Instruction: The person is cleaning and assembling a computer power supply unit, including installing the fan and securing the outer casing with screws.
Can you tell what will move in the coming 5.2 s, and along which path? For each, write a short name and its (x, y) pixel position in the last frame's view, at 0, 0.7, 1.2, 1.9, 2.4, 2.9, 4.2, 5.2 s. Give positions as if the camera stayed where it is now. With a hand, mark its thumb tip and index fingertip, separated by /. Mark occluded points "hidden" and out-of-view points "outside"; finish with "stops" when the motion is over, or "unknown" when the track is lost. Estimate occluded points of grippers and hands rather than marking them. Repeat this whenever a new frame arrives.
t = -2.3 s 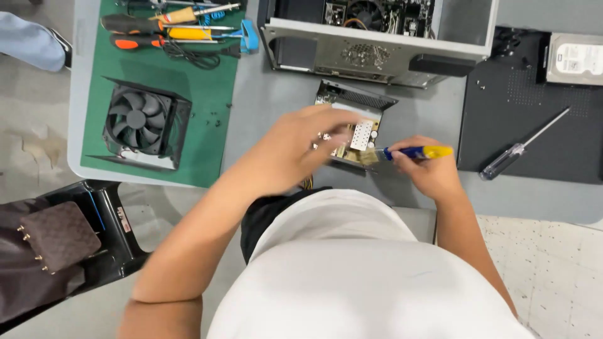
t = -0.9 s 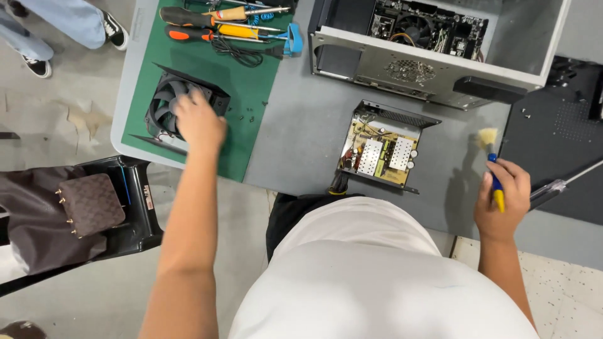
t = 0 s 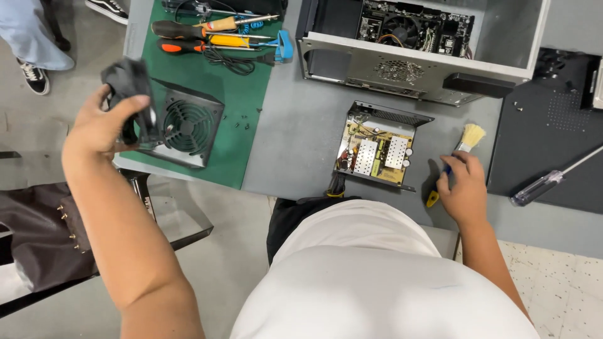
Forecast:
blue and yellow paintbrush: (454, 165) (455, 167) (455, 167) (484, 182) (551, 228) (573, 209) outside (474, 165)
black cooling fan: (130, 102) (251, 145) (291, 145) (321, 136) (449, 152) hidden (456, 170) (414, 178)
left hand: (152, 108)/(119, 90) (200, 162)/(267, 89) (234, 155)/(301, 102) (257, 139)/(328, 99) (329, 143)/(397, 102) (334, 131)/(397, 74) (376, 139)/(411, 117) (416, 197)/(385, 107)
right hand: (445, 176)/(442, 158) (370, 192)/(361, 166) (418, 158)/(421, 155) (496, 186)/(504, 185) (427, 174)/(420, 164) (451, 168)/(442, 167) (436, 179)/(423, 162) (458, 178)/(471, 184)

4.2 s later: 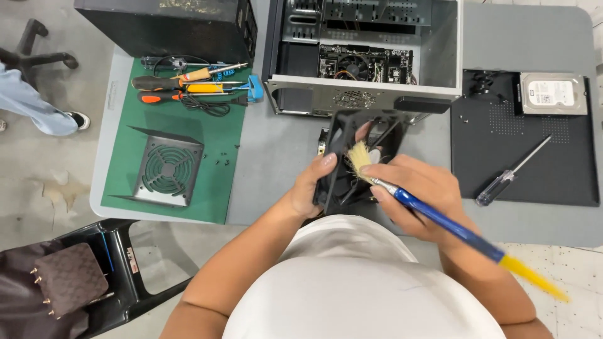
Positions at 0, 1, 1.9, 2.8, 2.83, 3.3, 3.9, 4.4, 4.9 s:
blue and yellow paintbrush: (448, 224) (428, 174) (415, 160) stops
black cooling fan: (360, 160) (353, 162) (392, 180) (394, 178) (394, 177) (382, 181) (391, 180) (390, 178) (390, 174)
left hand: (335, 158)/(363, 137) (378, 205)/(339, 131) (379, 176)/(378, 126) (350, 175)/(357, 160) (351, 177)/(358, 163) (341, 153)/(344, 142) (337, 154)/(337, 149) (322, 144)/(323, 136) (322, 140)/(325, 133)
right hand: (381, 183)/(369, 170) (424, 189)/(436, 193) (416, 173)/(411, 167) (420, 176)/(408, 164) (419, 175)/(407, 164) (409, 177)/(396, 166) (415, 176)/(406, 172) (416, 175)/(408, 172) (416, 173)/(409, 168)

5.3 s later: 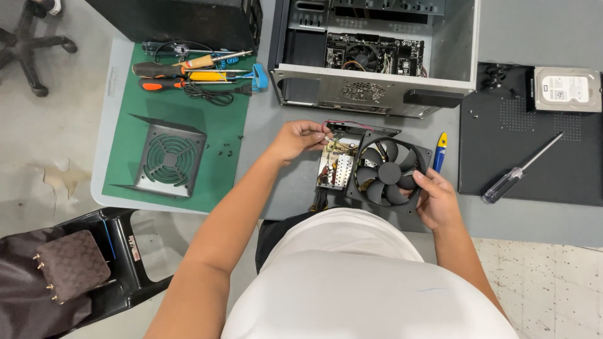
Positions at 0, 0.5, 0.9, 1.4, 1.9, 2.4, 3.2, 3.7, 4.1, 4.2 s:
black cooling fan: (389, 173) (391, 170) (384, 175) (383, 176) (382, 176) (379, 176) (376, 173) (365, 162) (368, 157) (369, 157)
left hand: (324, 135)/(327, 129) (324, 140)/(327, 134) (326, 149)/(328, 147) (325, 152)/(327, 151) (329, 152)/(329, 144) (326, 151)/(323, 150) (323, 154)/(324, 152) stops
right hand: (416, 171)/(410, 165) (416, 171)/(411, 167) (410, 174)/(406, 172) (407, 174)/(406, 176) (406, 174)/(406, 177) (404, 175)/(404, 176) (398, 169)/(398, 172) (388, 158)/(388, 160) (387, 152)/(385, 152) (387, 151)/(385, 151)

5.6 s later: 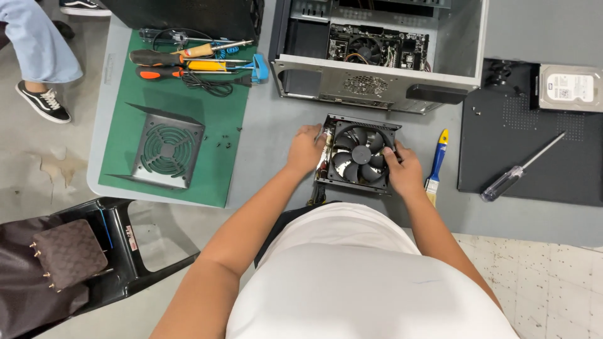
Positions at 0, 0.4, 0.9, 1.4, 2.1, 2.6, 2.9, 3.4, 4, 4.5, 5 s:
blue and yellow paintbrush: (435, 169) (435, 169) (435, 169) (435, 169) (431, 170) (454, 161) (404, 155) (458, 111) (522, 215) (379, 146) (368, 175)
metal power supply cover with fan grille: (167, 151) (167, 151) (167, 151) (167, 151) (124, 142) (237, 173) (340, 164) (358, 110) (367, 82) (385, 98) (330, 75)
left hand: (324, 136)/(322, 129) (330, 155)/(328, 147) (329, 155)/(328, 145) (207, 153)/(210, 137) (135, 167)/(125, 174) (95, 167)/(136, 166) (341, 209)/(309, 203) (308, 147)/(314, 128) (338, 142)/(318, 89) (345, 159)/(325, 95) (303, 128)/(283, 89)
right hand: (388, 147)/(396, 142) (390, 155)/(391, 147) (390, 154)/(391, 148) (416, 167)/(413, 158) (419, 178)/(439, 177) (432, 157)/(436, 154) (422, 133)/(370, 132) (438, 133)/(425, 154) (553, 205)/(496, 132) (365, 125)/(345, 98) (356, 148)/(347, 132)

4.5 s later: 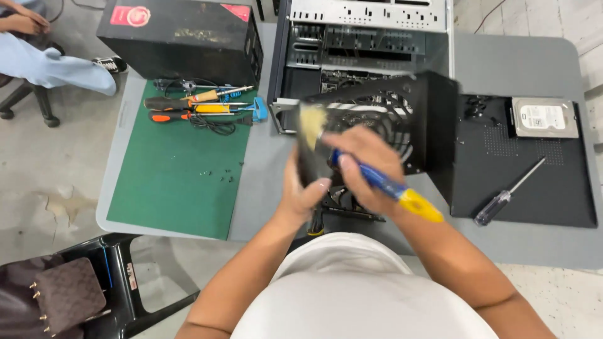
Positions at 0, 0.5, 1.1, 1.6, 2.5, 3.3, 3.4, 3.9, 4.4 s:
blue and yellow paintbrush: (367, 172) (361, 200) (421, 134) (507, 190) (469, 207) stops
metal power supply cover with fan grille: (372, 132) (324, 114) (352, 136) (352, 120) (393, 156) (353, 182) stops
left hand: (339, 185)/(320, 131) (301, 159)/(283, 126) (340, 187)/(305, 136) (335, 177)/(297, 114) (353, 152)/(388, 157) (328, 184)/(313, 159) (328, 186)/(314, 161) (329, 179)/(316, 161) (332, 159)/(328, 149)
right hand: (353, 155)/(335, 133) (349, 176)/(340, 161) (398, 121)/(386, 105) (484, 181)/(465, 168) (427, 150)/(396, 147) (375, 180)/(386, 165) (376, 183)/(385, 168) (377, 187)/(385, 176) (378, 183)/(376, 181)

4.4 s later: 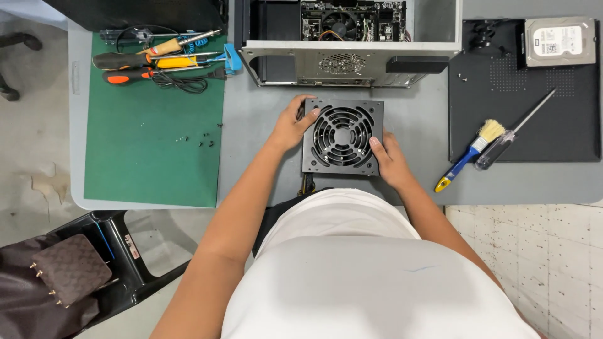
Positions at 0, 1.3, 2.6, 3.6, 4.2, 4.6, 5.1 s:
metal power supply cover with fan grille: (343, 137) (340, 129) (346, 131) (329, 133) stops
long screwdriver with clear dark handle: (512, 134) (512, 134) (512, 134) (539, 143) (558, 143) (540, 166) (425, 165)
small dark screw: hidden hidden hidden hidden (191, 141) (245, 128) (289, 142)
left hand: (318, 110)/(313, 99) (356, 154)/(355, 116) (329, 132)/(329, 109) (198, 148)/(193, 140) (197, 144)/(200, 144) (242, 126)/(242, 124) (280, 146)/(282, 141)
right hand: (370, 134)/(368, 131) (361, 105)/(366, 95) (395, 129)/(402, 104) (527, 146)/(537, 158) (559, 151)/(544, 150) (558, 147)/(548, 145) (456, 188)/(454, 155)

